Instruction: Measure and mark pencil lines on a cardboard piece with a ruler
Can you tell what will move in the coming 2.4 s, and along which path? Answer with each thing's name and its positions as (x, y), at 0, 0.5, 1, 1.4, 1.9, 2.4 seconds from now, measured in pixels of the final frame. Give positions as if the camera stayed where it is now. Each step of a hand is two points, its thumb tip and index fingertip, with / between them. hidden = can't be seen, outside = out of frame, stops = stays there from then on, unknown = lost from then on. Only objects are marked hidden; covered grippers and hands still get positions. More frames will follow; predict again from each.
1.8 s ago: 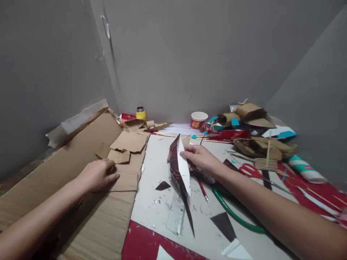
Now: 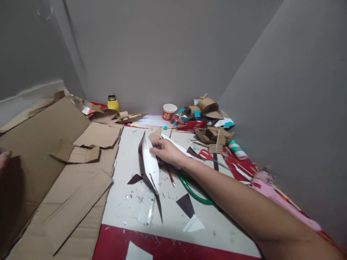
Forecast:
large folded cardboard panel: (46, 166) (36, 164) outside (9, 190) (8, 196) outside

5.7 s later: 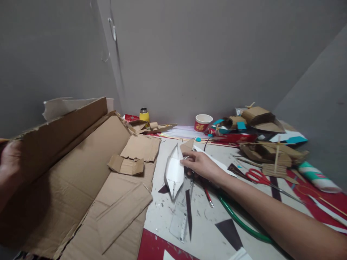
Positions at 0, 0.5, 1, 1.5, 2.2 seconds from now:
rectangular corrugated cardboard sheet: hidden hidden (140, 87) (173, 160) (163, 175)
right hand: (181, 161)/(176, 158) (179, 161)/(176, 161) (187, 158)/(174, 155) (186, 171)/(171, 154) (181, 173)/(173, 175)

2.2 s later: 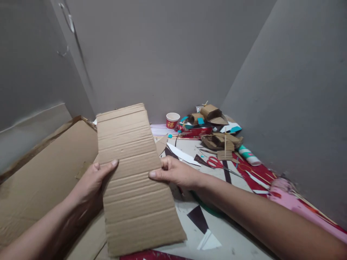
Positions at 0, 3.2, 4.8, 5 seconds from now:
rectangular corrugated cardboard sheet: (134, 181) (106, 170) (105, 163) (112, 167)
green and orange scissors: hidden (191, 178) (193, 186) (193, 186)
curved white paper cutout: (182, 154) (182, 154) hidden (187, 143)
left hand: (122, 163)/(125, 160) (96, 149)/(96, 146) (96, 153)/(94, 146) (99, 150)/(99, 145)
right hand: (151, 176)/(145, 179) (178, 163)/(173, 155) (181, 147)/(181, 145) (182, 139)/(180, 143)

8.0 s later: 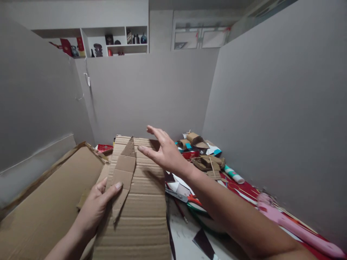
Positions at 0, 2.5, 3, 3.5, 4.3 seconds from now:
white paper boat hull: hidden (145, 188) (142, 176) stops
rectangular corrugated cardboard sheet: (137, 202) (85, 207) (83, 213) (92, 207) (92, 207)
leaf-shaped cardboard template: (123, 179) (79, 163) (85, 165) (75, 162) (144, 211)
green and orange scissors: (190, 202) (190, 202) (190, 202) (198, 205) hidden
left hand: (124, 182)/(126, 173) (76, 166)/(77, 158) (78, 170)/(75, 172) (68, 167)/(65, 166) (147, 212)/(135, 207)
right hand: (139, 148)/(143, 129) (143, 183)/(144, 179) (184, 192)/(179, 183) (220, 222)/(201, 207) unknown

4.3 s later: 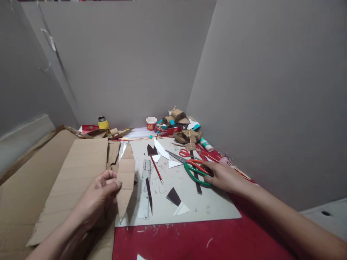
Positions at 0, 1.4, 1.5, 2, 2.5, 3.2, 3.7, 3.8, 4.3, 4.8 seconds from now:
white paper boat hull: (123, 150) (123, 150) (123, 150) (123, 150) (123, 150) (123, 150) (123, 150) (123, 150) (125, 157) (166, 143)
rectangular corrugated cardboard sheet: (73, 184) (73, 184) (73, 184) (73, 184) (73, 184) (73, 184) (81, 190) (81, 190) (91, 188) (80, 187)
leaf-shaped cardboard template: (125, 181) (130, 180) (129, 180) (129, 182) (112, 159) (135, 156) stops
clear plastic ruler: (144, 190) (144, 194) (144, 192) (144, 191) (151, 164) (163, 168) (161, 162) (159, 157) (114, 163) (160, 143)
left hand: (126, 181)/(117, 178) (132, 185)/(127, 173) (131, 185)/(127, 173) (132, 187)/(128, 173) (114, 164)/(111, 151) (94, 151)/(86, 139) (86, 165)/(71, 156) (85, 165)/(71, 157) (86, 163)/(72, 156) (79, 162)/(69, 152)

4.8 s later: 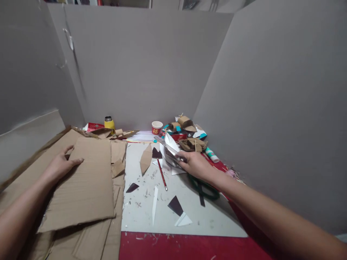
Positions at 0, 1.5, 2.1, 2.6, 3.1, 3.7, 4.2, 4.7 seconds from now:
white paper boat hull: (172, 148) (180, 152) stops
rectangular corrugated cardboard sheet: (84, 184) (101, 175) (168, 217) (208, 152) (213, 177) (219, 162) (215, 170) (211, 199)
clear plastic ruler: (167, 147) hidden hidden (255, 132) (238, 134) (260, 131) (249, 136) (222, 141)
red pencil: (162, 175) (162, 175) (165, 181) (167, 185) (146, 153) (176, 193) outside outside
left hand: (83, 158)/(74, 147) (87, 151)/(80, 140) (136, 180)/(133, 167) (165, 168)/(161, 163) (151, 162)/(147, 159) (176, 199)/(172, 192) (181, 257)/(185, 253) outside
right hand: (179, 161)/(174, 161) (138, 150)/(137, 154) (174, 183)/(180, 187) (229, 148)/(229, 149) (222, 152)/(223, 155) (237, 146)/(234, 149) (226, 150)/(223, 152) (210, 165)/(207, 162)

